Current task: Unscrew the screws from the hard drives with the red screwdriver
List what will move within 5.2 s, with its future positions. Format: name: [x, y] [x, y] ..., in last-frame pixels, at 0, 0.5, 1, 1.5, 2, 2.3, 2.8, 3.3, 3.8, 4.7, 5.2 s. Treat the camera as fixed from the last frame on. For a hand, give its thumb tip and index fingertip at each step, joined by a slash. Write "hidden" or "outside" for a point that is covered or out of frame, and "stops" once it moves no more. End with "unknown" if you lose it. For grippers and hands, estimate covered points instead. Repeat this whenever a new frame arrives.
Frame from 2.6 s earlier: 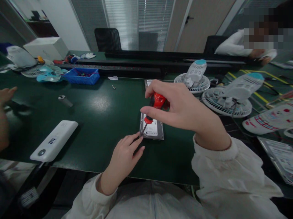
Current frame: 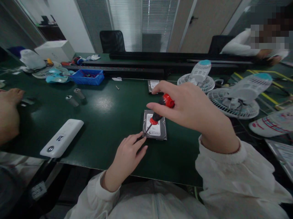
right hand: [149, 105]/[153, 94] [153, 108]/[153, 97] [154, 111]/[148, 101] [156, 106]/[141, 94] [148, 109]/[146, 86] [151, 107]/[145, 97] [148, 108]/[146, 100] [145, 110]/[146, 98] [146, 110]/[148, 98] [156, 110]/[145, 105] [153, 106]/[142, 87]

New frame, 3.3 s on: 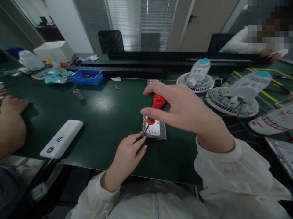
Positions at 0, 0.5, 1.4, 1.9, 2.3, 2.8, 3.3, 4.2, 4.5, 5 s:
red and black screwdriver: [153, 113] [153, 113] [154, 113] [154, 114] [154, 110] [157, 113] [157, 111] [191, 131] [183, 137] [180, 139]
right hand: [144, 110]/[144, 98] [144, 110]/[147, 98] [154, 110]/[143, 105] [152, 105]/[140, 86] [151, 106]/[148, 89] [153, 105]/[142, 97] [149, 106]/[148, 96] [190, 136]/[195, 141] [182, 146]/[180, 144] [163, 139]/[162, 138]

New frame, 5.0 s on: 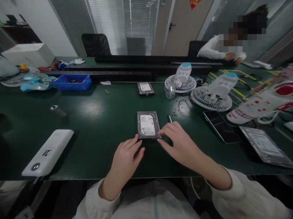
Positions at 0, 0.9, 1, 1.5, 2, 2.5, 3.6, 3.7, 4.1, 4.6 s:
red and black screwdriver: [175, 131] [175, 131] [175, 131] [175, 131] [175, 131] [175, 131] [176, 137] [176, 136] [206, 89] [155, 97]
tiny metal screw: [139, 137] [139, 137] [139, 137] [140, 133] [177, 112] hidden hidden hidden hidden hidden
left hand: [142, 147]/[143, 142] [142, 147]/[143, 143] [142, 147]/[144, 143] [142, 147]/[143, 143] [142, 147]/[143, 143] [139, 146]/[139, 136] [139, 146]/[141, 137] [139, 146]/[141, 139] [141, 147]/[144, 139] [141, 148]/[144, 139]
right hand: [159, 138]/[158, 137] [142, 134]/[140, 135] [142, 134]/[140, 135] [142, 130]/[142, 132] [173, 114]/[174, 110] [175, 118]/[171, 118] [172, 146]/[178, 141] [175, 143]/[180, 139] [206, 91]/[225, 78] [155, 95]/[162, 74]

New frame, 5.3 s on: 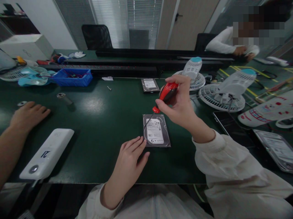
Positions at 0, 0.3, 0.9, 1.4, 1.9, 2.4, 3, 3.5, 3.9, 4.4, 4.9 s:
right hand: [157, 101]/[164, 83] [157, 101]/[164, 83] [156, 96]/[159, 73] [161, 94]/[156, 83] [158, 94]/[159, 86] [159, 93]/[160, 91] [157, 97]/[159, 84] [160, 94]/[156, 89] [154, 94]/[151, 74] [164, 89]/[151, 83] [160, 98]/[155, 73]

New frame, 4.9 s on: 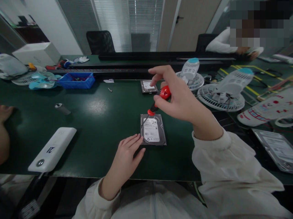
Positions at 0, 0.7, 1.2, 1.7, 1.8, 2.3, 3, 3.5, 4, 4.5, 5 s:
right hand: [152, 97]/[146, 75] [156, 99]/[150, 87] [149, 96]/[145, 88] [147, 97]/[147, 86] [148, 97]/[150, 91] [148, 95]/[153, 87] [149, 95]/[152, 88] [154, 97]/[149, 85] [154, 96]/[148, 92] [151, 96]/[152, 88] [151, 97]/[153, 90]

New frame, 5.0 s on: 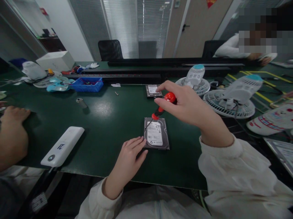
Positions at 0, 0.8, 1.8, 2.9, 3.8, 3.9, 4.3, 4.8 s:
right hand: [155, 101]/[157, 95] [160, 106]/[154, 92] [154, 100]/[158, 92] [153, 100]/[156, 93] [151, 104]/[157, 99] [153, 103]/[158, 99] [151, 104]/[157, 95] [160, 103]/[154, 95]

